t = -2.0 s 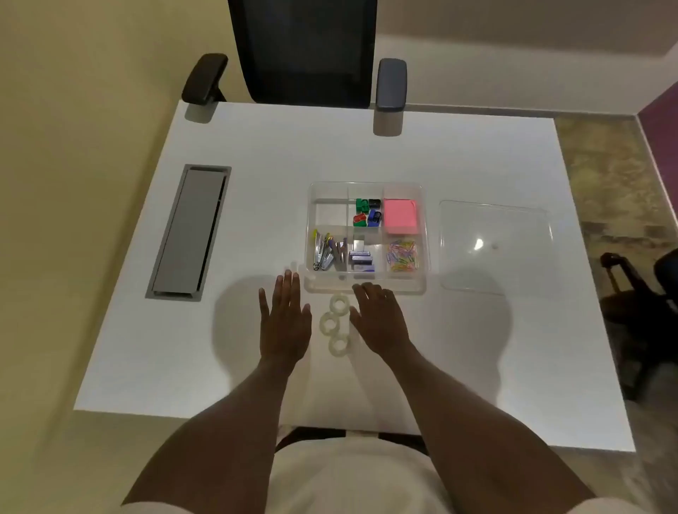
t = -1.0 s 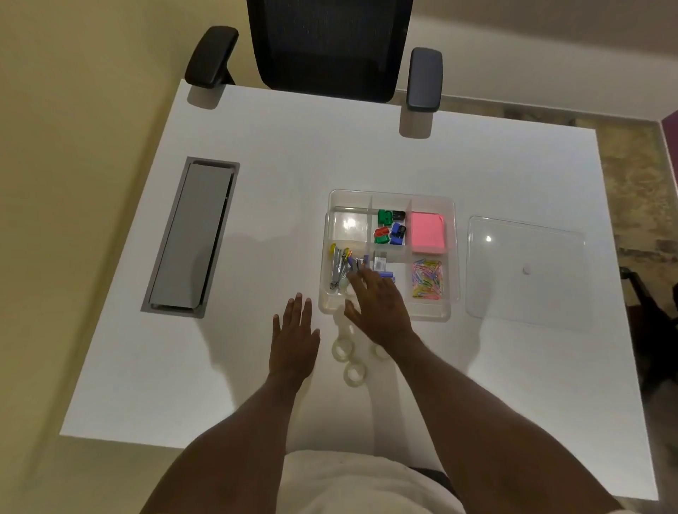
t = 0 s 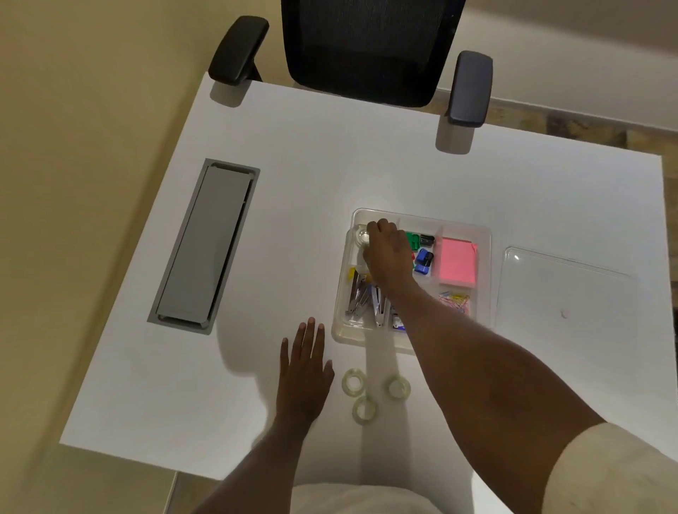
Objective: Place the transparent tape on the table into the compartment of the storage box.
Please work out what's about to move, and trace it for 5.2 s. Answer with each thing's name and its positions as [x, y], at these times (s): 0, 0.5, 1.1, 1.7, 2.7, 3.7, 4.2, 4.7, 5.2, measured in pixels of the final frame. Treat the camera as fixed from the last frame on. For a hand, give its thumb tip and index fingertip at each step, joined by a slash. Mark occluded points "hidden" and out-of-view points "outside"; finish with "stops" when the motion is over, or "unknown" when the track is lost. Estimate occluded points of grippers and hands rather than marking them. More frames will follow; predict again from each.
transparent tape roll: [397, 388] [397, 388] [393, 388] [388, 379] [379, 242] stops
transparent tape roll: [354, 383] [354, 383] [354, 383] [354, 383] [354, 383] [354, 383] [354, 384] [350, 382] [362, 303]
right hand: [378, 251]/[374, 239] [375, 317]/[375, 305] [386, 404]/[391, 363] [385, 390]/[389, 364] [386, 246]/[382, 231] [380, 329]/[378, 310] [353, 399]/[367, 370] [342, 396]/[354, 366] [352, 319]/[366, 292]

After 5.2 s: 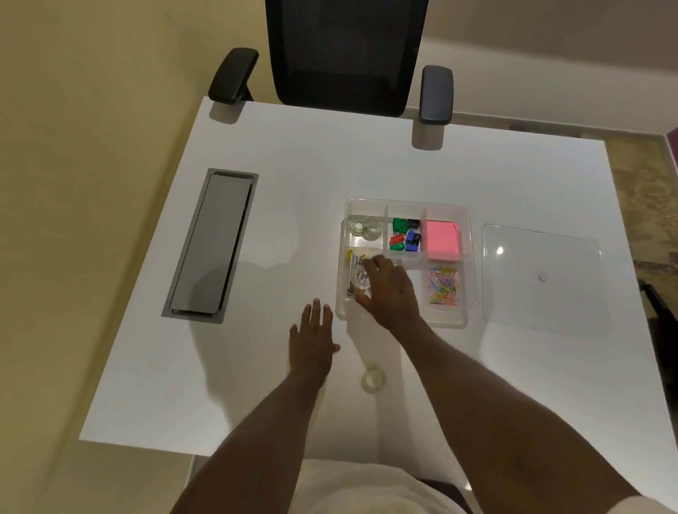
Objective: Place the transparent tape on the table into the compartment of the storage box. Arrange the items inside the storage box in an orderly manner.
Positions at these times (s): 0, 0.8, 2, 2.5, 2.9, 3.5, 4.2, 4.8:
transparent tape roll: [361, 276] [356, 235] [356, 241] stops
transparent tape roll: [373, 379] [373, 379] [373, 379] [374, 379] [368, 357] [378, 240] [371, 243] [355, 240]
left hand: [338, 344]/[325, 303] [337, 345]/[323, 303] [337, 345]/[323, 304] [336, 348]/[323, 305] [338, 345]/[323, 309] [329, 336]/[323, 312] [322, 330]/[320, 310] [329, 245]/[326, 229]
right hand: [354, 290]/[365, 265] [351, 238]/[364, 218] [368, 345]/[369, 331] [372, 398]/[375, 361] [366, 364]/[372, 334] [376, 250]/[382, 228] [374, 237]/[381, 227] [362, 243]/[364, 228]

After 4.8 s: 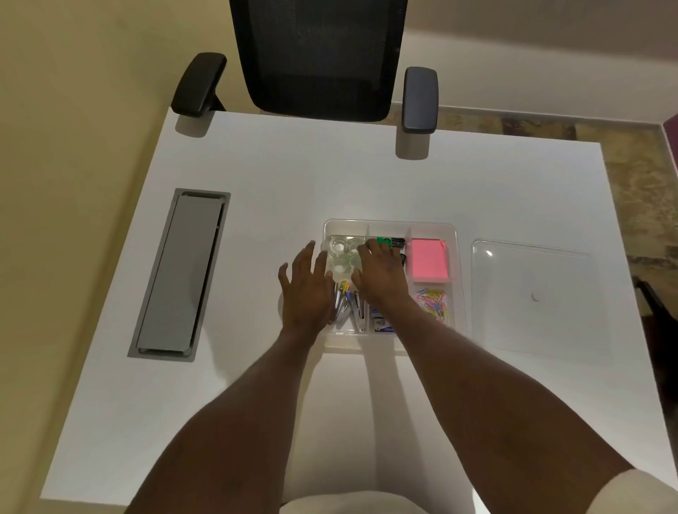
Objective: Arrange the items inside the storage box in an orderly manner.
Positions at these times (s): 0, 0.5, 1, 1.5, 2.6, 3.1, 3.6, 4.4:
transparent tape roll: [338, 246] [338, 246] [362, 245] [373, 242] stops
transparent tape roll: [339, 268] hidden hidden hidden [366, 261] [371, 263] stops
left hand: [325, 273]/[321, 254] [359, 250]/[352, 243] [360, 247]/[353, 240] [363, 247]/[362, 241] [359, 265]/[352, 263] [363, 261]/[360, 262] [354, 266]/[342, 245] [366, 291]/[352, 269]
right hand: [360, 268]/[362, 251] [375, 256]/[378, 249] [372, 257]/[374, 247] [372, 260]/[376, 244] [370, 274]/[374, 267] [368, 282]/[374, 265] [446, 271]/[470, 252] [462, 309]/[479, 290]

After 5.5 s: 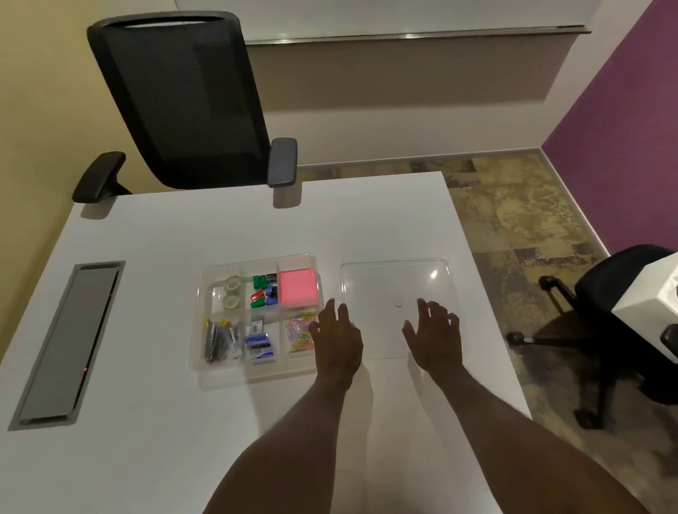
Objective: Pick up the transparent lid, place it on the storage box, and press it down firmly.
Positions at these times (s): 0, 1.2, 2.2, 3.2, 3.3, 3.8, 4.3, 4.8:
transparent plastic lid: [399, 305] [407, 288] [255, 276] [242, 302] [244, 303] [259, 307] stops
left hand: [352, 325]/[345, 307] [355, 285]/[342, 274] [160, 298]/[171, 286] [170, 321]/[167, 314] [178, 320]/[174, 315] [194, 316]/[192, 315] [195, 318]/[193, 317] [240, 286]/[223, 264]
right hand: [411, 323]/[427, 304] [462, 275]/[471, 271] [344, 261]/[332, 259] [308, 295]/[310, 295] [312, 294]/[314, 295] [317, 297]/[319, 298] [316, 297]/[317, 300] [285, 276]/[300, 255]

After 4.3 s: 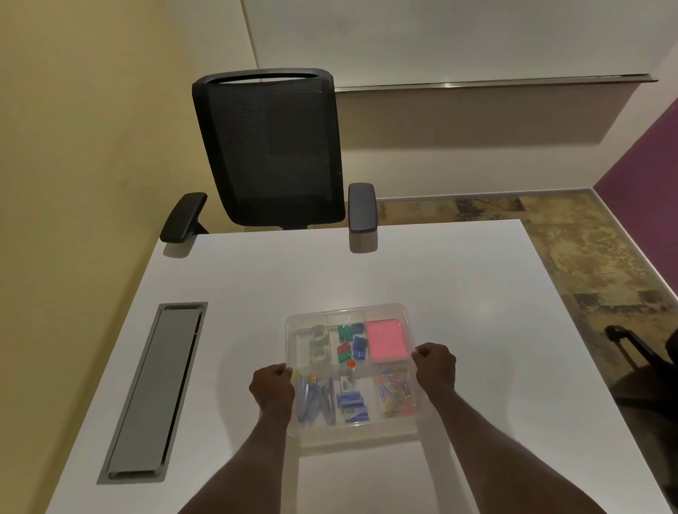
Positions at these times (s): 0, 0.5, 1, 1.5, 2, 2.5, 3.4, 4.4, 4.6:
transparent plastic lid: [351, 364] [350, 362] [350, 362] [351, 364] [351, 366] [351, 373] [350, 382] stops
clear compartment storage box: [352, 373] [352, 373] [352, 373] [352, 373] [352, 373] [352, 373] [352, 373] [351, 393] [351, 393]
left hand: [290, 372]/[285, 370] [337, 340]/[317, 315] [362, 338]/[338, 303] [337, 334]/[312, 308] [321, 342]/[295, 315] [344, 379]/[335, 350] [327, 396]/[326, 366] [351, 455]/[334, 400] [344, 449]/[335, 402]
right hand: [415, 356]/[415, 358] [384, 332]/[397, 309] [384, 324]/[396, 300] [382, 333]/[398, 305] [381, 336]/[398, 306] [394, 372]/[405, 346] [395, 386]/[406, 360] [351, 453]/[359, 404] [352, 450]/[359, 404]

